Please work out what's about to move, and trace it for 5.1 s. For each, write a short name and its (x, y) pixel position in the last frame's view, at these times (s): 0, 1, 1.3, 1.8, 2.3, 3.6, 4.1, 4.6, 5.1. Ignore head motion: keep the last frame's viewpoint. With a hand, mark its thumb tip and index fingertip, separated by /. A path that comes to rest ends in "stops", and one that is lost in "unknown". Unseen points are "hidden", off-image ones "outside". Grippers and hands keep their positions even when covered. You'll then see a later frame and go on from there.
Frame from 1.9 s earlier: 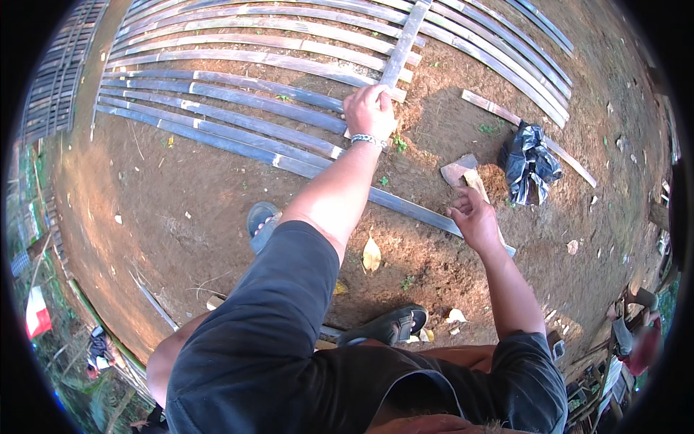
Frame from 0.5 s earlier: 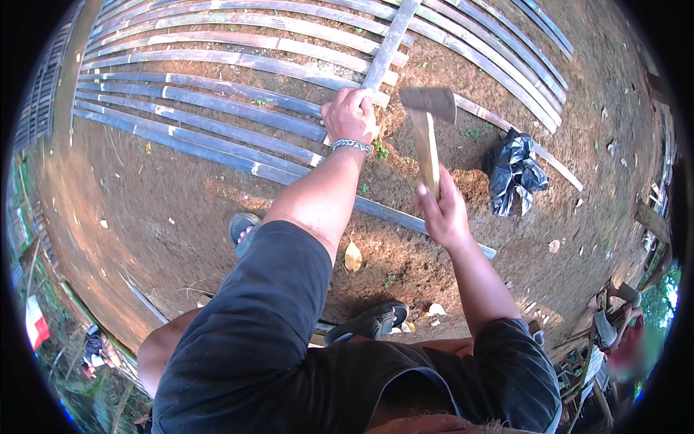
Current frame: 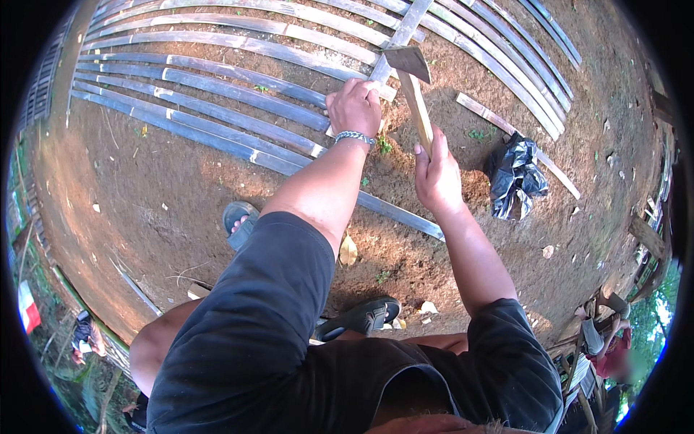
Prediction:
hatchet with wooden handle: (415, 98) (418, 107) (413, 106) (437, 108) (438, 123) (434, 166) (432, 172) stops
blue-grey bamboo slat with pale end: (204, 65) (204, 65) (204, 65) (204, 65) (204, 65) (204, 65) (218, 68) (235, 66) (236, 62)
left hand: (375, 89)/(375, 87) (375, 90)/(376, 88) (376, 93)/(375, 83) (365, 93)/(355, 67) (365, 90)/(354, 61) (335, 100)/(341, 76) (304, 101)/(314, 87) (306, 95)/(318, 84) (307, 90)/(319, 80)
right hand: (418, 149)/(428, 126) (416, 154)/(426, 130) (416, 153)/(425, 128) (418, 152)/(436, 129) (411, 156)/(426, 137) (417, 204)/(430, 205) (411, 211)/(426, 211) stops

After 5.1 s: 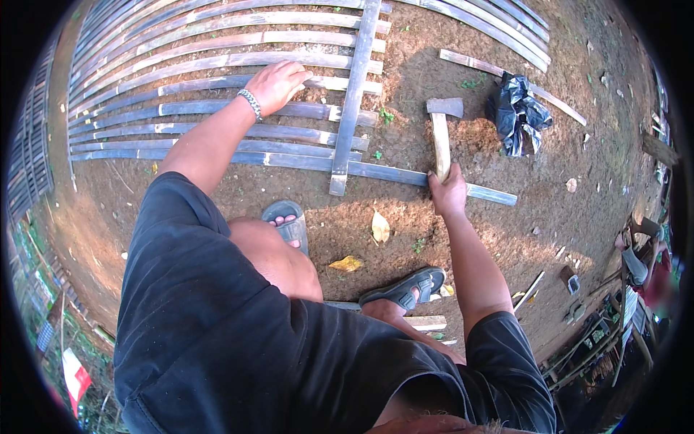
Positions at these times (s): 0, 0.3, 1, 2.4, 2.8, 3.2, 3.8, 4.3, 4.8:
blue-grey bamboo slat: (184, 128) (184, 128) (184, 128) (203, 125) stops
narrow blue-grey bamboo slat: (166, 143) (166, 143) (166, 143) (166, 143) (166, 143) (193, 153) (198, 140) stops
left hand: (299, 87)/(307, 75) (301, 87)/(308, 75) (294, 116)/(301, 102) (280, 131)/(285, 118) (282, 129)/(286, 116) (276, 149)/(277, 138) (275, 141)/(279, 127) (276, 139)/(283, 124) (279, 131)/(283, 121)

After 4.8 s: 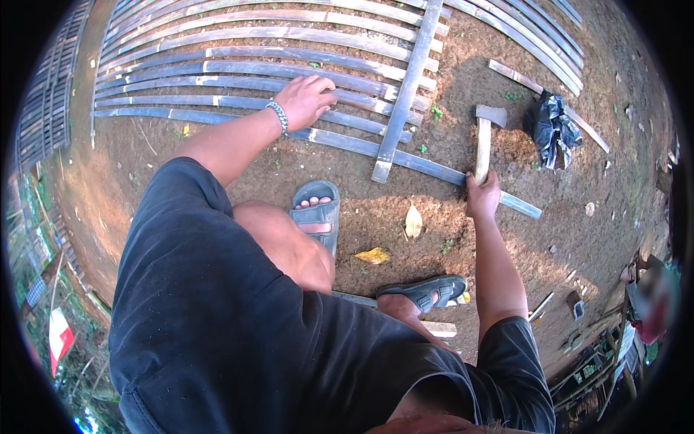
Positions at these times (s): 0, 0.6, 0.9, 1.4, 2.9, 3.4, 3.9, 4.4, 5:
hatchet with wooden handle: (485, 139) (484, 138) (484, 138) (484, 139) (481, 138) (476, 136) (464, 154) (458, 141) (460, 161)
black plastic bag: (555, 130) (555, 130) (555, 130) (555, 130) (555, 130) (555, 130) (538, 131) (535, 107) (534, 113)
left hand: (325, 111)/(330, 103) (325, 124)/(329, 110) (325, 124)/(327, 111) (322, 102)/(333, 94) (343, 105)/(353, 64) (442, 101)/(450, 98) (531, 123)/(526, 122) (532, 107)/(546, 92) (537, 111)/(534, 108)
right hand: (468, 174)/(480, 177) (469, 174)/(481, 175) (469, 174)/(480, 175) (468, 174)/(480, 177) (466, 174)/(478, 176) (462, 175)/(474, 175) (456, 174)/(467, 171) stops

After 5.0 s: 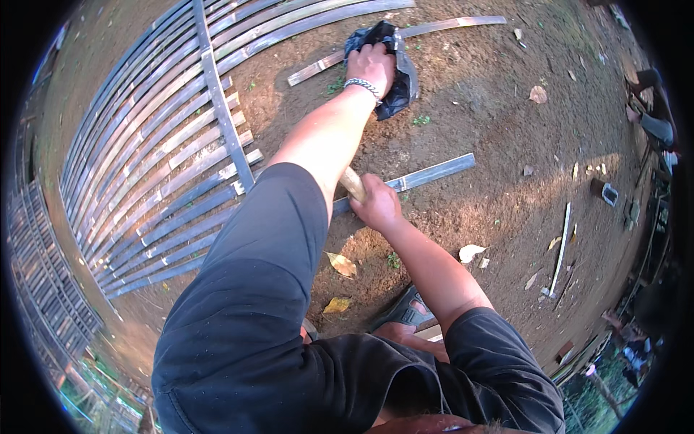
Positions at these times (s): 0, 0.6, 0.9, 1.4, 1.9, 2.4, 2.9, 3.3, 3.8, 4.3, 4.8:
hatchet with wooden handle: (350, 180) (367, 184) (360, 169) (348, 146) (349, 146) (347, 151) (309, 156) (290, 152) (277, 153) (275, 150) (275, 155)
left hand: (387, 65)/(386, 63) (389, 67)/(390, 66) (393, 65)/(392, 67) (288, 154)/(285, 152) (254, 170)/(248, 165) (254, 165)/(249, 162) (255, 163)/(250, 158) stops
right hand: (354, 200)/(364, 187) (358, 194)/(371, 186) (359, 192)/(372, 186) (362, 191)/(376, 182) (363, 193)/(378, 182) (363, 199)/(377, 186) (334, 200)/(339, 178) (327, 191)/(321, 167) (320, 185)/(308, 162) (318, 181)/(303, 157) (319, 181)/(302, 158)

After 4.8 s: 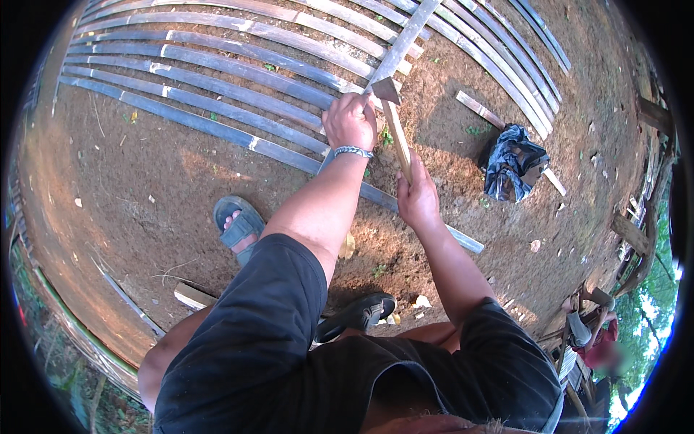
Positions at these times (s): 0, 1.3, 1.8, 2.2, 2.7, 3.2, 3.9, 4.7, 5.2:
hatchet with wooden handle: (393, 119) (397, 123) (393, 123) (399, 121) (402, 118) (424, 106) (432, 99) (432, 108) (487, 128)
left hand: (368, 103)/(369, 98) (353, 108)/(340, 81) stops
right hand: (404, 174)/(412, 147) (400, 177)/(411, 149) (399, 173)/(409, 146) (400, 170)/(413, 145) (406, 168)/(419, 145) (412, 165)/(423, 147) (418, 162)/(432, 142) (417, 168)/(431, 148) (422, 160)/(436, 145)

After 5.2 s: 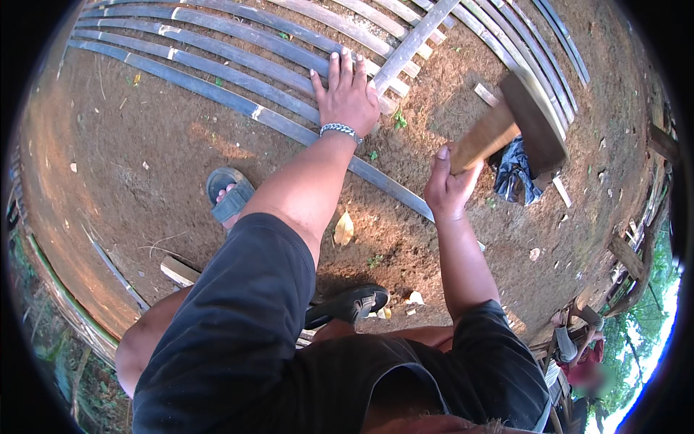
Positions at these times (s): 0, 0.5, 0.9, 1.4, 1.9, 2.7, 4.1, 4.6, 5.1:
hatchet with wooden handle: (504, 125) (464, 130) (423, 112) (430, 113) (465, 153) (469, 148) (421, 176) (418, 182) hidden
black plastic bag: (518, 177) (518, 177) (518, 177) (518, 177) (518, 177) (518, 177) (508, 147) (507, 148) (516, 156)
left hand: (367, 86)/(357, 56) (368, 85)/(358, 57) (368, 84)/(357, 56) (370, 86)/(362, 57) (375, 87)/(364, 58) (410, 177)/(399, 177) (512, 142)/(510, 140) (518, 141)/(509, 137) (524, 154)/(518, 148)
right hand: (434, 149)/(450, 135) (422, 153)/(433, 140) (420, 152)/(431, 141) (422, 161)/(431, 157) (435, 179)/(451, 172) (433, 173)/(448, 170) (409, 185)/(421, 184) (409, 183)/(422, 183) (405, 182)/(416, 181)

